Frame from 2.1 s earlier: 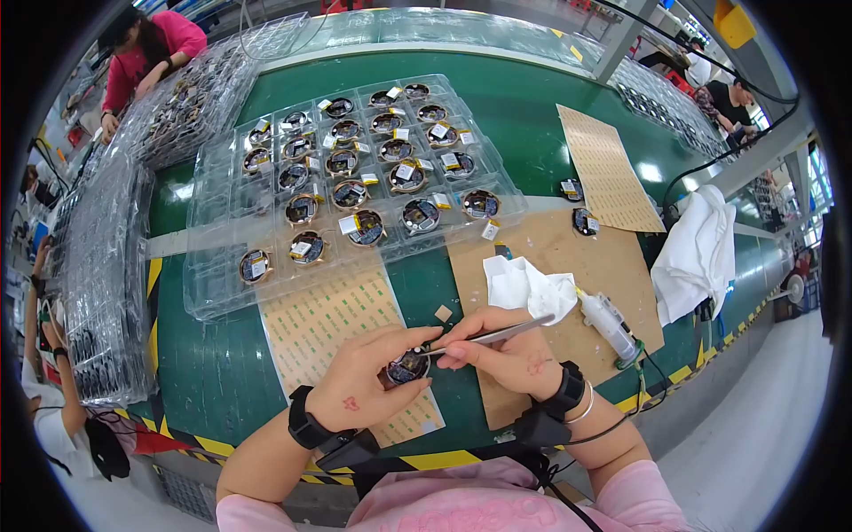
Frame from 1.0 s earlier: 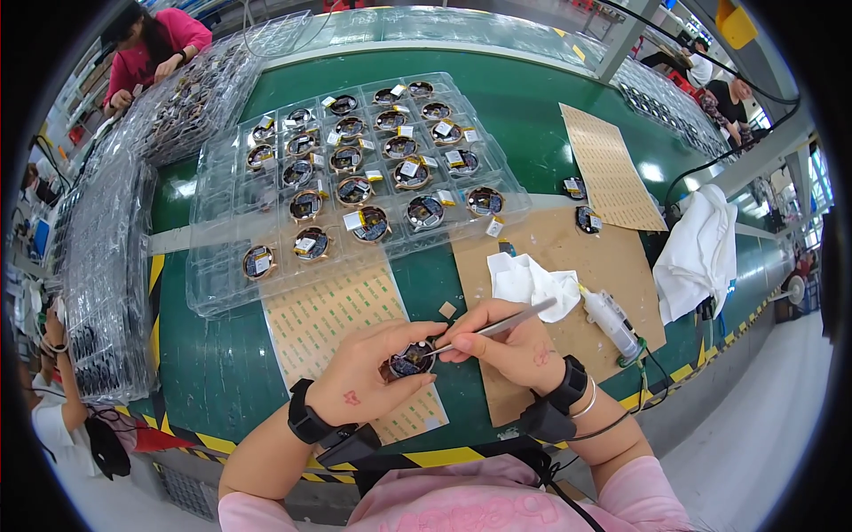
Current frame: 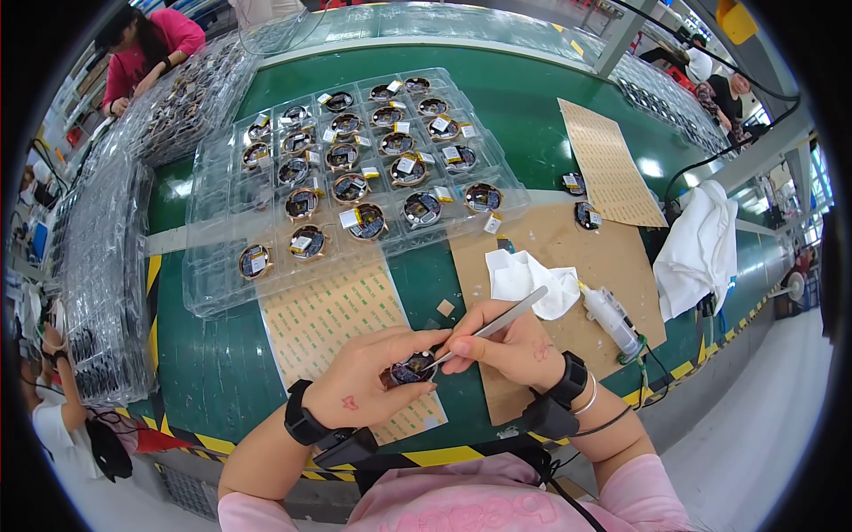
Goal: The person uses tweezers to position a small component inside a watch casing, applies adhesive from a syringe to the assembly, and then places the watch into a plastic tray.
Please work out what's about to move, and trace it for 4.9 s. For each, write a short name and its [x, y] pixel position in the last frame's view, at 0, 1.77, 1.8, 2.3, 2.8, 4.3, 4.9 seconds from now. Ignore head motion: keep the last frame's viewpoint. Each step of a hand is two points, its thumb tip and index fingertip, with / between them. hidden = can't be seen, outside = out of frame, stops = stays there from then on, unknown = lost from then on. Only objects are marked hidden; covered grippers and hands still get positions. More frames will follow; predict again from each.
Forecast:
metal tweezers: [490, 327] [527, 325] [532, 328] [415, 391] [406, 395] [425, 384] [462, 358]
left hand: [425, 388]/[446, 333] [420, 382]/[439, 323] [420, 379]/[437, 321] [416, 384]/[428, 335] [407, 380]/[422, 341] [428, 396]/[428, 357] [424, 397]/[434, 352]
right hand: [456, 343]/[455, 346] [461, 357]/[462, 351] [460, 358]/[460, 350] [425, 373]/[421, 360] [422, 376]/[420, 364] [441, 378]/[430, 372] [441, 372]/[437, 367]

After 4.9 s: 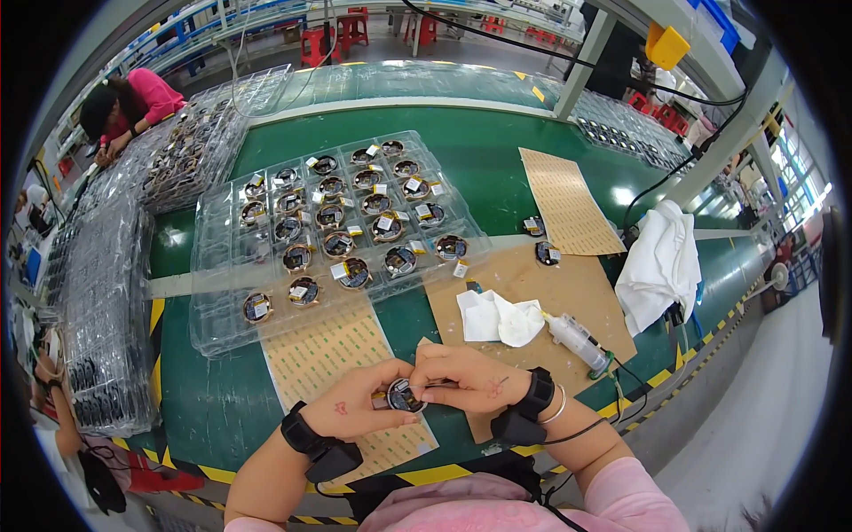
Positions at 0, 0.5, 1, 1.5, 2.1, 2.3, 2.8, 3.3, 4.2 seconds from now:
round watch casing with attached battery: [405, 395] [374, 353] [370, 344] [391, 365] [398, 367] [391, 363] [400, 367] [407, 373] [407, 373]
metal tweezers: [442, 384] [430, 335] [415, 351] [480, 336] [489, 352] [482, 345] [462, 405] [479, 460] [488, 423]
left hand: [412, 422]/[418, 383] [389, 374]/[386, 329] [387, 362]/[380, 319] [402, 387]/[402, 343] [410, 391]/[408, 341] [406, 386]/[402, 336] [413, 384]/[408, 337] [417, 394]/[420, 352] [416, 395]/[421, 353]
right hand: [425, 398]/[421, 394] [430, 346]/[431, 340] [419, 360]/[422, 345] [482, 306]/[458, 328] [504, 318]/[463, 349] [502, 306]/[473, 350] [440, 433]/[441, 420] [461, 458]/[454, 451] [463, 436]/[463, 429]

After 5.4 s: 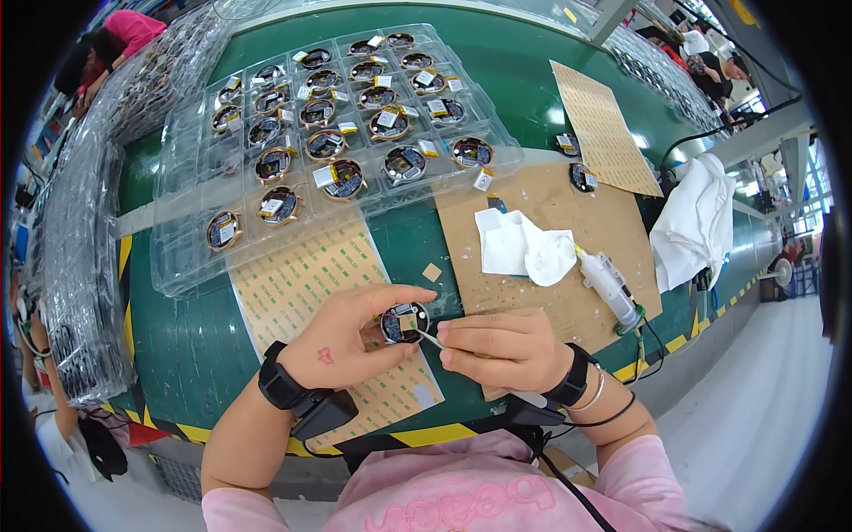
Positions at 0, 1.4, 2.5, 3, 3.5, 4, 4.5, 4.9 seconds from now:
round watch casing with attached battery: [403, 323] [401, 321] [393, 317] [395, 319] [400, 314] [390, 301] [391, 301] [406, 274]
metal tweezers: [479, 367] [475, 370] [479, 352] [487, 324] [496, 314] [491, 304] [498, 315] [536, 328]
small tan adhesive square: [407, 322] [407, 321] [398, 315] [401, 315] [408, 323] [429, 281] stops
left hand: [409, 350]/[430, 295] [404, 342]/[427, 298] [400, 324]/[418, 294] [400, 326]/[416, 294] [410, 342]/[419, 285] [408, 326]/[410, 269] [409, 329]/[409, 266] [383, 335]/[401, 234]
right hand: [462, 360]/[451, 355] [462, 365]/[444, 352] [444, 351]/[448, 337] [447, 331]/[449, 318] [460, 321]/[455, 316] [458, 302]/[464, 286] [470, 301]/[470, 290] [495, 307]/[468, 308]

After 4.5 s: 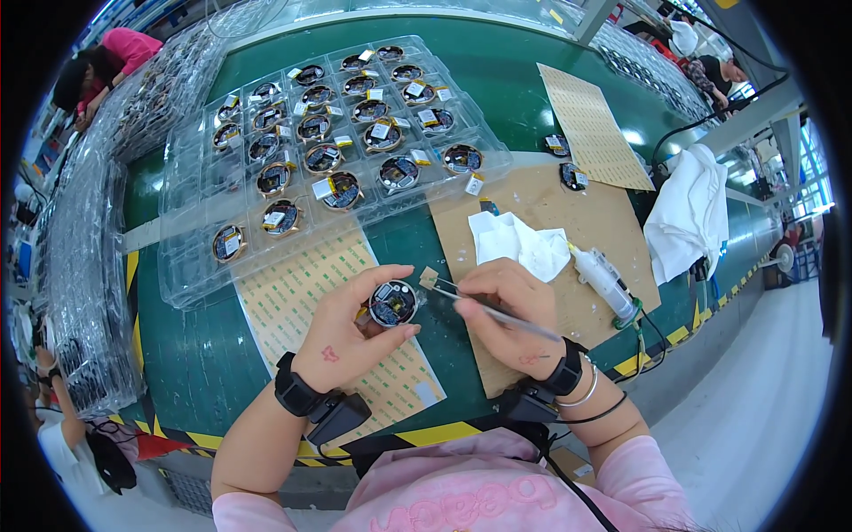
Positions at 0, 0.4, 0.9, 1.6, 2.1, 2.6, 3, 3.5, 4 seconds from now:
round watch casing with attached battery: [391, 305] [404, 278] [402, 262] [404, 292] [409, 308] stops
metal tweezers: [495, 313] [531, 322] [410, 357] [464, 302] [465, 298] [460, 302] [455, 304] [447, 300] [466, 279]
left hand: [410, 331]/[407, 270] [385, 337]/[398, 239] [381, 352]/[383, 230] [405, 320]/[403, 252] [401, 315]/[417, 275] [399, 310]/[413, 272] [397, 313]/[413, 274] [396, 318]/[413, 271] [395, 314]/[410, 267]
right hand: [467, 301]/[467, 290] [490, 304]/[465, 307] [408, 329]/[391, 315] [427, 304]/[427, 287] [427, 304]/[429, 287] [426, 306]/[427, 295] [424, 308]/[427, 295] [417, 306]/[426, 291] [424, 300]/[429, 285]

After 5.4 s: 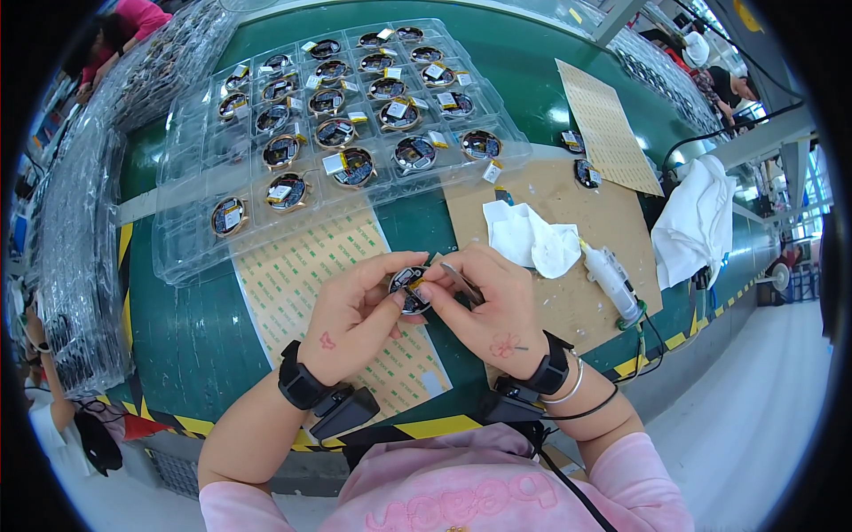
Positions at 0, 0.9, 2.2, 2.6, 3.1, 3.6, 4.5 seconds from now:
metal tweezers: [462, 283] [459, 281] [449, 281] [457, 286] [456, 287] [461, 277] [514, 278]
left hand: [398, 299]/[421, 256] [404, 296]/[423, 260] [399, 293]/[412, 239] stops
right hand: [427, 290]/[435, 277] [431, 295]/[438, 282] [428, 280]/[427, 263] [441, 284]/[427, 262] [442, 285]/[428, 263] [429, 295]/[431, 267] [534, 244]/[497, 256]

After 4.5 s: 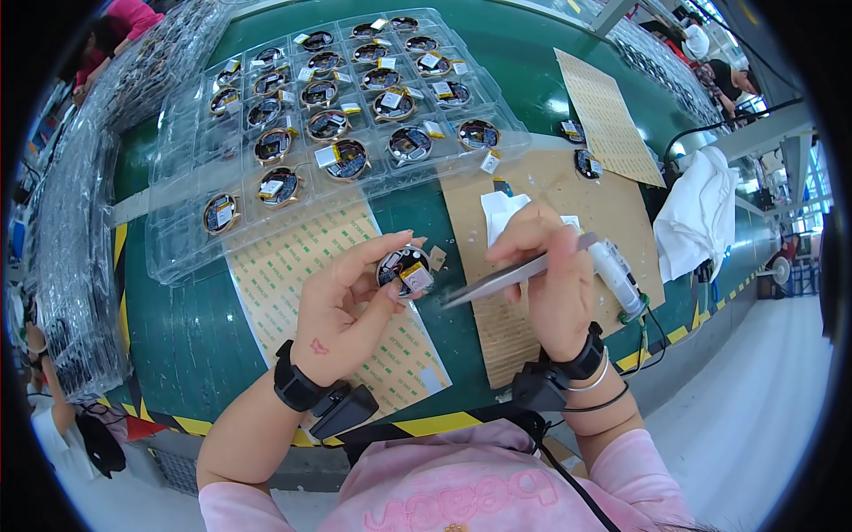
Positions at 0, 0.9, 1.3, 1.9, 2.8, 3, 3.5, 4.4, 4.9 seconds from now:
metal tweezers: [516, 273] [479, 316] [474, 320] [482, 319] [500, 281] [569, 294] [472, 316] [476, 300] [458, 289]
right hand: [537, 238]/[498, 249] [447, 314]/[454, 299] [445, 317]/[447, 303] [450, 314]/[456, 303] [471, 278]/[481, 258] [487, 270]/[494, 249] [430, 299]/[436, 266] [430, 284]/[438, 265] [426, 267]/[422, 252]

